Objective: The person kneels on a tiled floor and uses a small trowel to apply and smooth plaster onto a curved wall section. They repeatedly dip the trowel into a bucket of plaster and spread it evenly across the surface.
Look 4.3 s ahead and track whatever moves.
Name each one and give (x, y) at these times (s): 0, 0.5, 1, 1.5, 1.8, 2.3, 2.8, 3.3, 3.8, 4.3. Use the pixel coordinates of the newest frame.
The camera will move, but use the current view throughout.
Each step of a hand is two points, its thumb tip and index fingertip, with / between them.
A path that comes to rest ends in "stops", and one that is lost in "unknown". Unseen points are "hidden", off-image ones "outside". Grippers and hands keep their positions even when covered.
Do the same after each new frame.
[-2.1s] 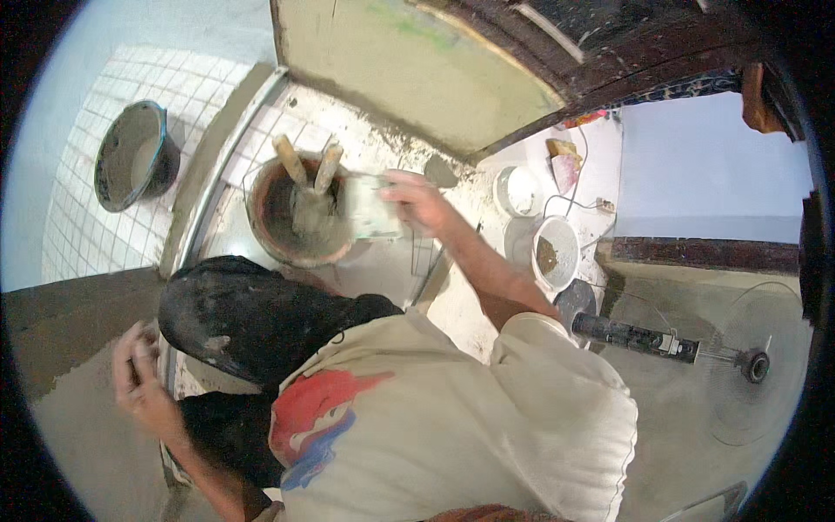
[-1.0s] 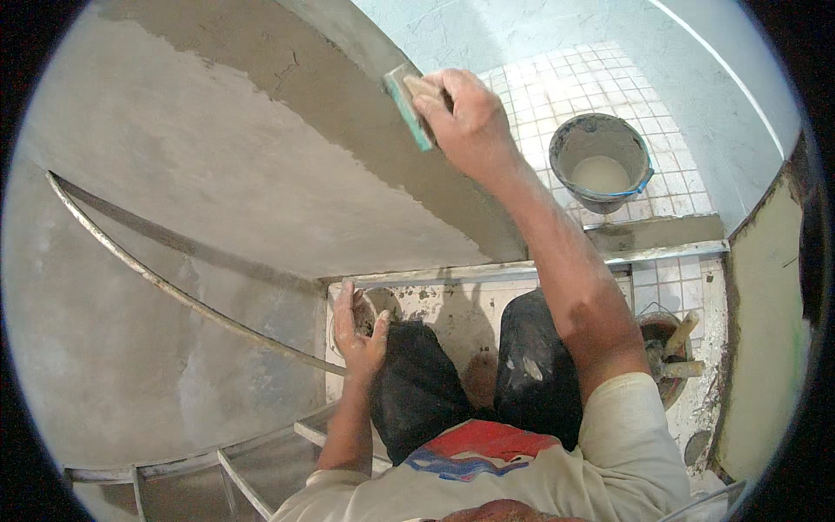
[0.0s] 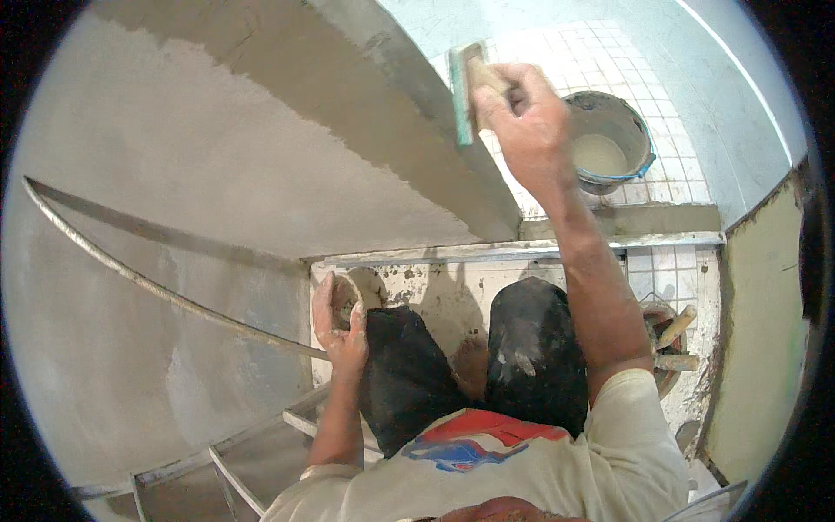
wooden hand float with green sponge pad: (468, 91) (399, 142) (392, 154) (369, 175) (268, 4) outside (262, 67) (325, 168) (332, 110) (350, 128)
left hand: (353, 305)/(331, 277) (364, 306)/(333, 277) (365, 306)/(332, 275) (374, 308)/(339, 275) (373, 305)/(340, 272) (382, 304)/(352, 269) (393, 301)/(354, 265) (391, 299)/(356, 263) (390, 297)/(359, 259) (389, 292)/(358, 257)
right hand: (483, 100)/(493, 80) (424, 174)/(403, 152) (417, 177)/(399, 158) (395, 184)/(373, 166) (297, 33)/(264, 19) (263, 21)/(242, 11) (301, 93)/(272, 84) (348, 154)/(331, 147) (377, 123)/(349, 114) (387, 145)/(359, 133)

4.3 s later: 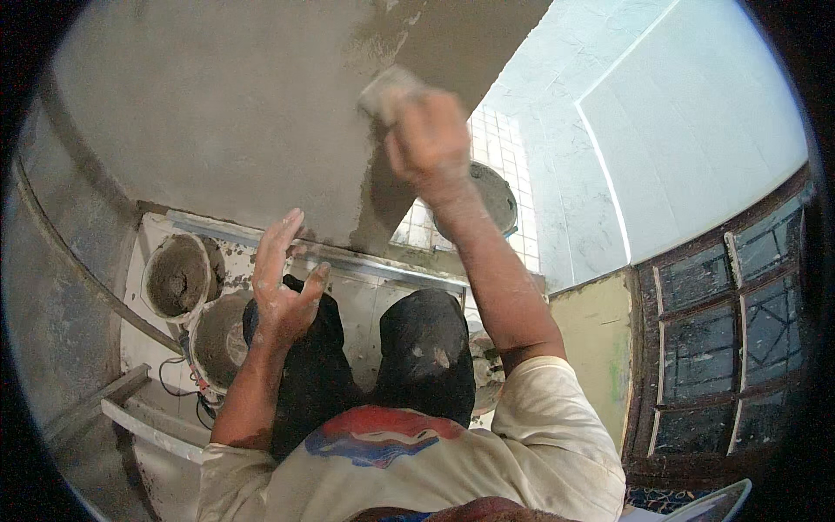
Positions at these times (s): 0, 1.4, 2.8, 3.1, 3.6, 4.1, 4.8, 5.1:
wooden hand float with green sponge pad: (390, 95) (331, 138) (346, 172) (440, 214) (414, 189) (419, 188) (421, 162) (396, 202)
left hand: (326, 263)/(298, 214) (328, 264)/(298, 213) (298, 259)/(272, 212) (269, 257)/(249, 218) (269, 252)/(247, 213) (255, 258)/(234, 221) (264, 252)/(244, 213) (264, 257)/(244, 217)
right hand: (404, 129)/(403, 106) (352, 156)/(342, 133) (359, 198)/(355, 184) (437, 221)/(440, 213) (420, 183)/(417, 185) (425, 184)/(419, 183) (431, 164)/(428, 164) (406, 200)/(402, 200)

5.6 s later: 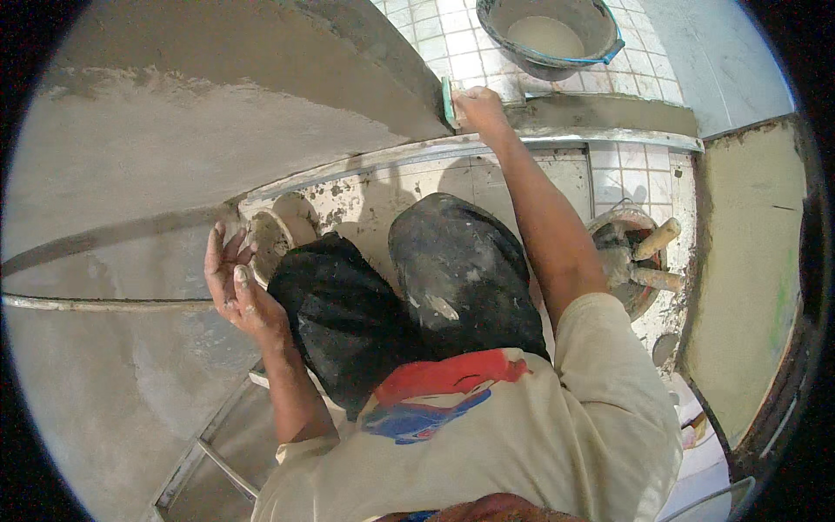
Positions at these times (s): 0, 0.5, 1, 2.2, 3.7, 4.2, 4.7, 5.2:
wooden hand float with green sponge pad: (450, 103) (496, 56) (456, 127) (384, 152) (356, 148) (393, 143) (366, 145) (400, 184)
left hand: (234, 265)/(213, 232) (235, 266)/(213, 231) (236, 253)/(219, 220) (232, 269)/(221, 227) (236, 264)/(224, 225) stops
right hand: (451, 96)/(454, 100) (493, 56)/(495, 53) (441, 144)/(463, 137) (387, 172)/(392, 156) (360, 154)/(376, 139) (393, 145)/(410, 139) (366, 144)/(379, 135) (388, 188)/(395, 176)

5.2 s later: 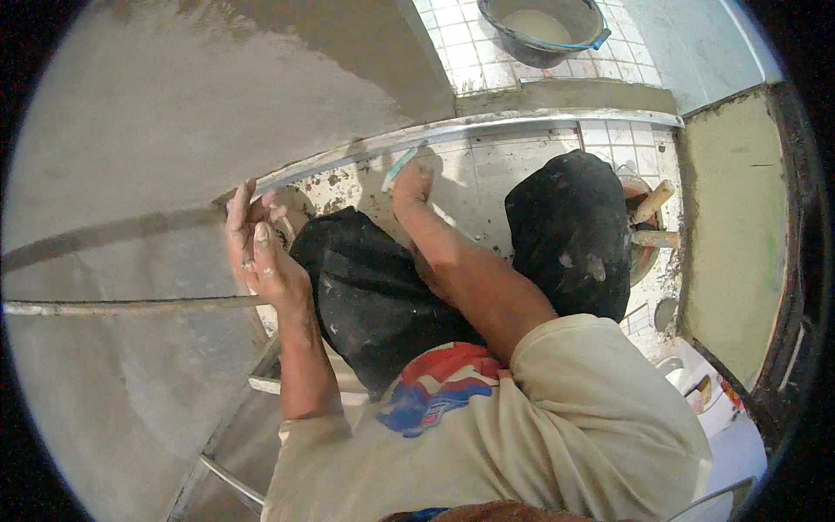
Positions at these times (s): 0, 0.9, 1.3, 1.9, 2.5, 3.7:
wooden hand float with green sponge pad: (401, 168) outside (361, 111) (339, 14) (308, 71) (367, 107)
left hand: (259, 225)/(243, 188) (154, 62)/(102, 106) (152, 61)/(98, 108) (150, 64)/(96, 111) (152, 64)/(100, 103) (144, 69)/(95, 112)
right hand: (389, 173)/(394, 161) (352, 12)/outside (388, 109)/(359, 97) (366, 59)/(320, 39) (352, 64)/(306, 55) (397, 121)/(375, 109)

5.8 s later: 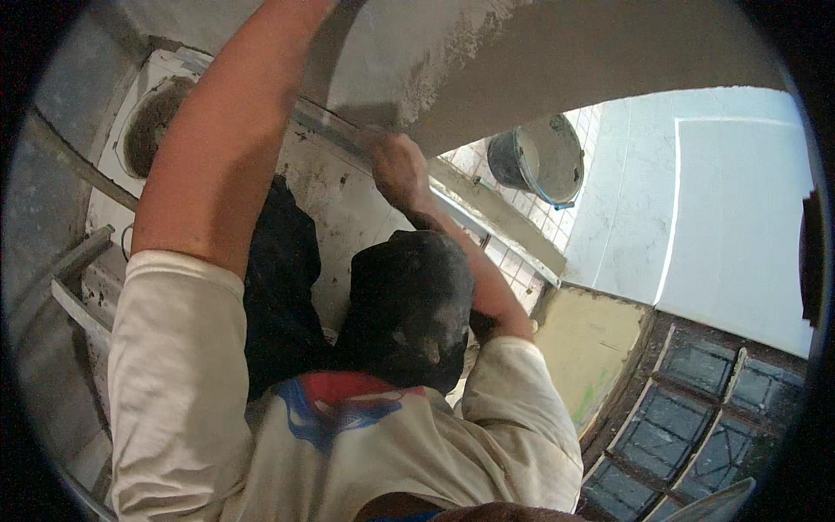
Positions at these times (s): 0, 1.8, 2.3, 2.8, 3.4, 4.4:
wooden hand float with green sponge pad: (376, 138) (475, 364) (435, 342) (484, 330) (428, 116) (400, 129)
right hand: (384, 159)/(386, 145) (486, 352)/(482, 352) (443, 330)/(444, 332) (493, 333)/(488, 315) (419, 148)/(419, 127) (401, 150)/(404, 144)

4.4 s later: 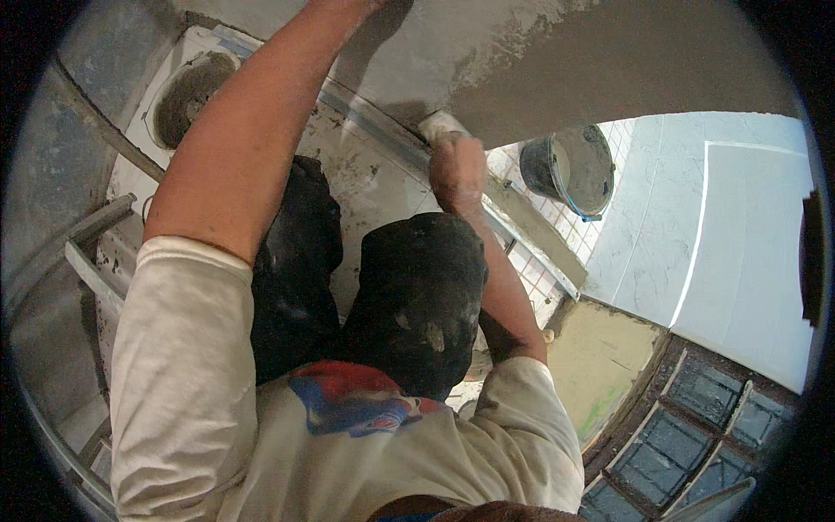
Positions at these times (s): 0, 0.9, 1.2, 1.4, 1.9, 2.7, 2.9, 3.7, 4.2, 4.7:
wooden hand float with green sponge pad: (441, 128) (492, 114) (507, 125) (452, 128) (449, 173) (520, 68) (464, 140) (381, 119) (473, 144) (438, 92)
right hand: (440, 149)/(443, 143) (473, 150)/(482, 124) (486, 152)/(498, 133) (455, 156)/(455, 141) (439, 172)/(439, 174) (516, 91)/(508, 81) (465, 144)/(457, 142) (383, 126)/(396, 120) (450, 137)/(464, 137) (435, 99)/(457, 110)

